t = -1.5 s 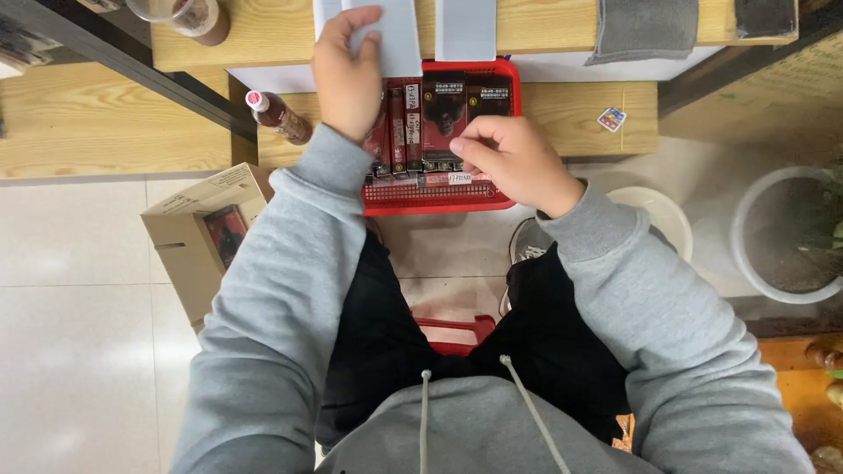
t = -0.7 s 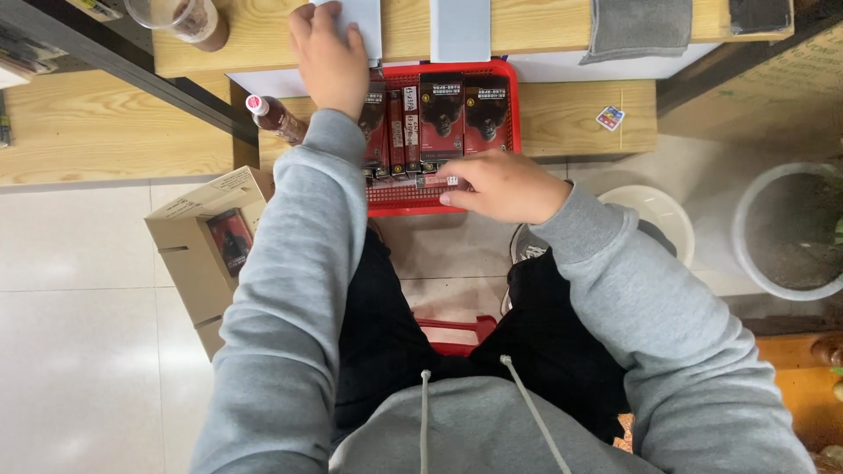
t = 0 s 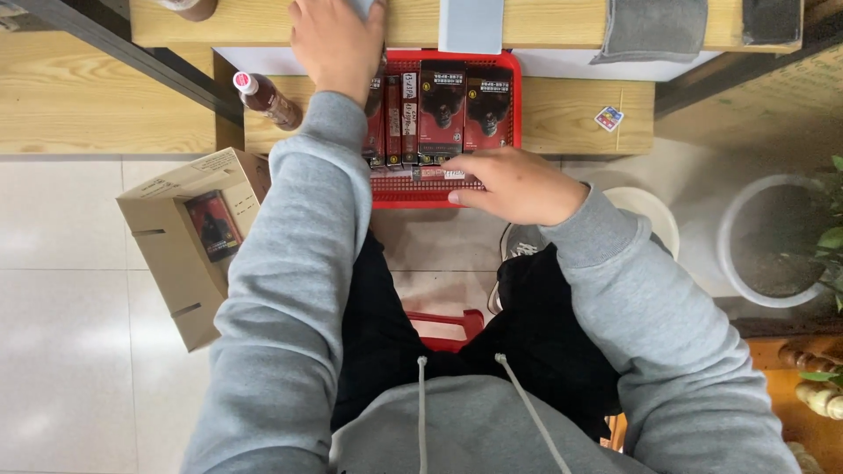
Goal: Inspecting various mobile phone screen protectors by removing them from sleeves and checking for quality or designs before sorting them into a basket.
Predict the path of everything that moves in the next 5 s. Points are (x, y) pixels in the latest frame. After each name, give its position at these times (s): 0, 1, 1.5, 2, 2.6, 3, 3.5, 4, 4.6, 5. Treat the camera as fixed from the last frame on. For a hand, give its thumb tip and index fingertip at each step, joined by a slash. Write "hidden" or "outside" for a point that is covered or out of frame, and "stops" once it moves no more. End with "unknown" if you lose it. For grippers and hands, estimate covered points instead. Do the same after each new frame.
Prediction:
white paper sleeve: (361, 7) (345, 21) stops
white paper sleeve: (470, 24) (470, 24) (471, 23) (467, 25) (506, 52) (454, 126) (463, 130) (436, 112) (458, 181) (483, 207)
black screen protector with eagle logo: hidden hidden hidden hidden hidden hidden (480, 44) (453, 19) (531, 104) (552, 107)
left hand: (382, 2)/outside (476, 58)/(454, 50) (453, 31)/(461, 52) (458, 60)/(461, 64) (480, 100)/(487, 85) (436, 83)/(502, 23) (450, 90)/(518, 102) (441, 80)/(477, 90) (488, 161)/(508, 184) (497, 180)/(545, 192)
right hand: (451, 197)/(441, 168) (449, 200)/(440, 169) (450, 200)/(440, 172) (456, 191)/(448, 163) (499, 105)/(484, 120) (448, 201)/(455, 219) (443, 188)/(436, 169) (478, 125)/(469, 103) (558, 69)/(554, 77) (612, 74)/(550, 19)

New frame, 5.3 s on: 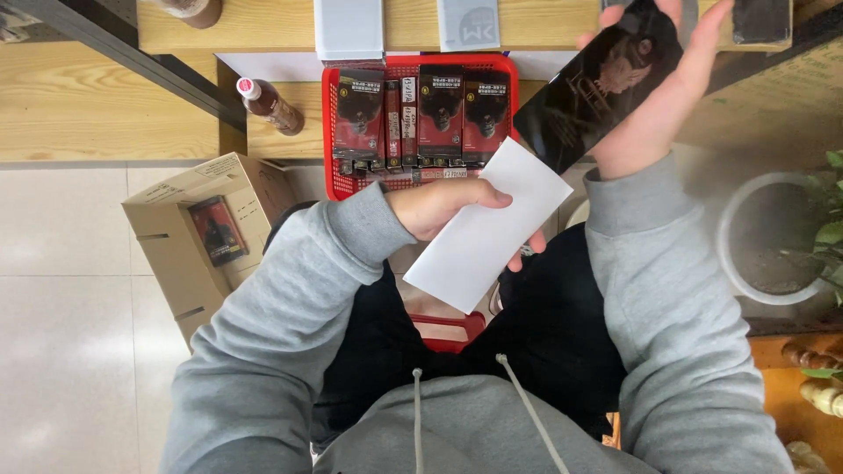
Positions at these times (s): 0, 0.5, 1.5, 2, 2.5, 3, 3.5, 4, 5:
white paper sleeve: (487, 224) (492, 210) (459, 253) (426, 159) (409, 224) (355, 50) (399, 146) (414, 75) (416, 72)
black screen protector with eagle logo: (597, 87) (567, 100) (484, 176) (459, 153) (431, 128) (411, 113) (439, 138) (448, 149) (444, 148)
left hand: (507, 200)/(545, 227) (491, 136)/(560, 178) (458, 107)/(537, 145) (427, 85)/(497, 114) (377, 64)/(452, 40) (350, 53)/(437, 43) (404, 68)/(468, 70) (422, 79)/(490, 108) (422, 77)/(479, 75)
right hand: (725, 10)/outside (669, 31)/(582, 19) (556, 82)/(484, 82) (510, 131)/(487, 55) (451, 217)/(412, 142) (429, 270)/(381, 210) (470, 183)/(433, 114) (508, 122)/(503, 43) (471, 176)/(437, 105)

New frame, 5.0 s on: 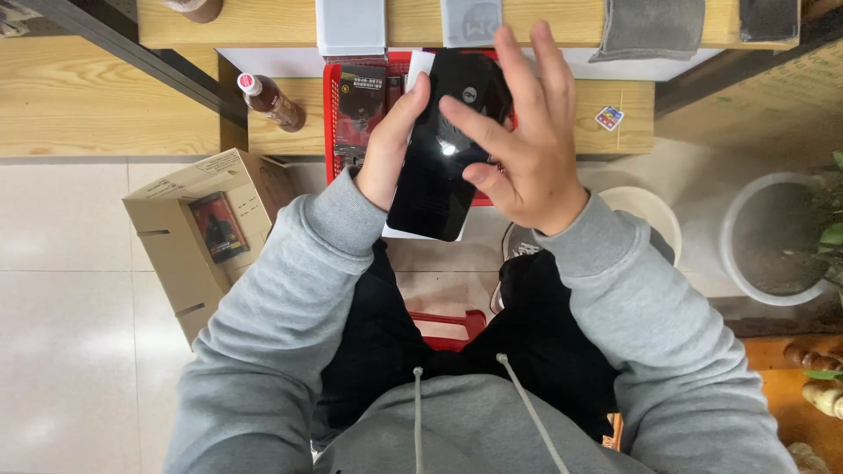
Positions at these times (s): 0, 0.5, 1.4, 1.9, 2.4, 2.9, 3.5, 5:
white paper sleeve: (419, 68) (430, 76) (372, 42) (378, 40) (388, 43) (445, 83) (459, 97) (452, 93)
black screen protector with eagle logo: (447, 146) (452, 154) (423, 115) (426, 114) (433, 116) (452, 157) (455, 166) (462, 158)
left hand: (426, 73)/(483, 72) (437, 87)/(490, 95) (370, 52)/(460, 67) (373, 50)/(462, 65) (383, 54)/(473, 83) (445, 89)/(504, 91) (462, 106)/(504, 105) (455, 105)/(509, 92)
right hand: (474, 174)/(441, 102) (514, 130)/(502, 45) (413, 262)/(372, 200) (418, 264)/(369, 212) (422, 249)/(374, 202) (465, 202)/(426, 128) (494, 160)/(489, 71) (498, 152)/(488, 57)

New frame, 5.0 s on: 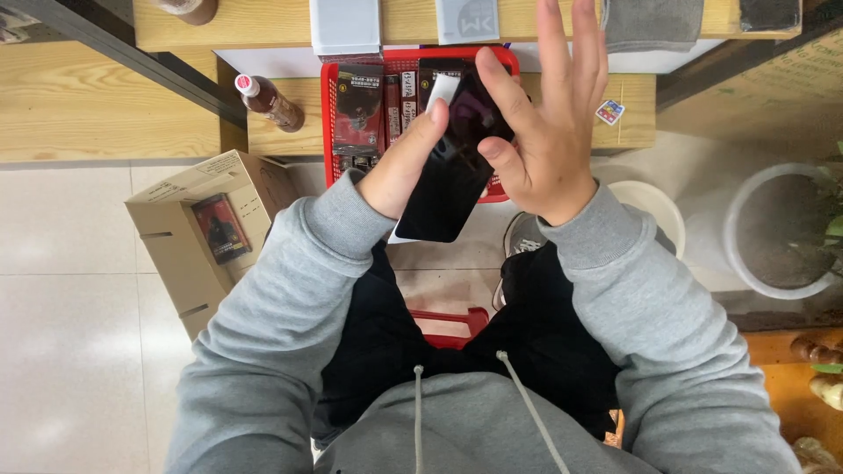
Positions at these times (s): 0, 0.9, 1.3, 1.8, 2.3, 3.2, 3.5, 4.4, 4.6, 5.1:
white paper sleeve: (444, 90) (399, 151) (418, 205) (396, 176) (376, 150) (392, 180) (390, 181) (384, 174) (384, 169) (396, 153)
black screen protector with eagle logo: (456, 155) (447, 130) (416, 104) (366, 82) (375, 86) (376, 94) (372, 97) (390, 96) (395, 101) (412, 107)
left hand: (446, 102)/(502, 88) (403, 72)/(471, 68) (360, 50)/(445, 40) (292, 36)/(379, 5) (305, 38)/(381, 25) (298, 44)/(358, 10) (301, 45)/(366, 18) (312, 41)/(365, 16) (324, 40)/(372, 16) (380, 59)/(389, 9)
right hand: (491, 148)/(479, 52) (492, 129)/(500, 31) (477, 161)/(456, 71) (473, 206)/(434, 131) (446, 245)/(404, 175) (458, 228)/(415, 157) (466, 222)/(432, 147) (457, 234)/(416, 167) (456, 243)/(411, 176) (452, 236)/(408, 174)

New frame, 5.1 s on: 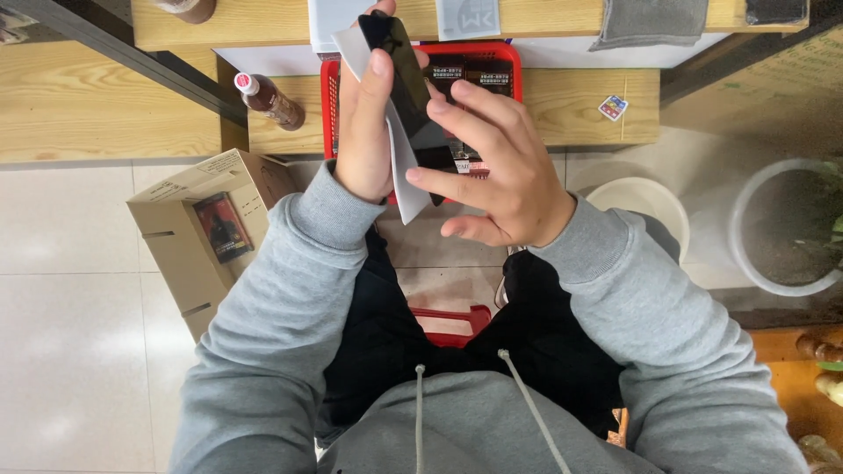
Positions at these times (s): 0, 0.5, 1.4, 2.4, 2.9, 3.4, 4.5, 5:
white paper sleeve: (396, 151) (434, 125) (441, 120) (434, 143) (439, 139) stops
black screen protector with eagle logo: (412, 105) (461, 145) (474, 133) (547, 123) (534, 124) (528, 124) (540, 115) (538, 115)
left hand: (379, 57)/(388, 6) (466, 134)/(469, 46) (490, 144)/(472, 48) (462, 114)/(486, 63) (473, 120)/(480, 81) stops
right hand: (452, 235)/(408, 173) (489, 175)/(454, 104) (494, 106)/(486, 51) (626, 67)/(485, 105) (604, 83)/(480, 99) (594, 67)/(479, 99) (618, 49)/(492, 84) (617, 50)/(489, 84)

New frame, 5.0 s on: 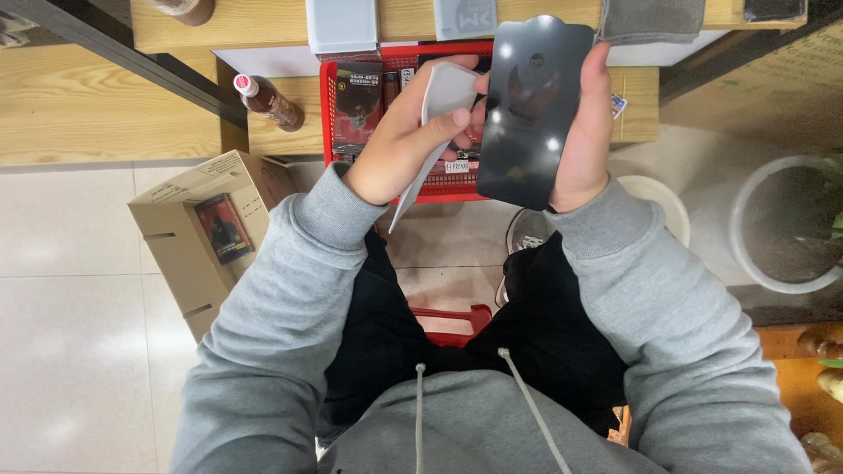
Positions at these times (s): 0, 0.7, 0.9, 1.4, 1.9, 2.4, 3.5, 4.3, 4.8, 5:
black screen protector with eagle logo: (532, 113) (534, 112) (536, 112) (533, 112) (531, 115) (528, 118) (503, 129) (516, 119) stops
right hand: (610, 47)/(483, 82) (611, 50)/(483, 86) (615, 47)/(489, 79) (608, 42)/(491, 71) (606, 50)/(491, 72) (597, 57)/(487, 75) (519, 86)/(482, 70) (564, 61)/(475, 88) (570, 53)/(470, 84) (571, 49)/(472, 79)

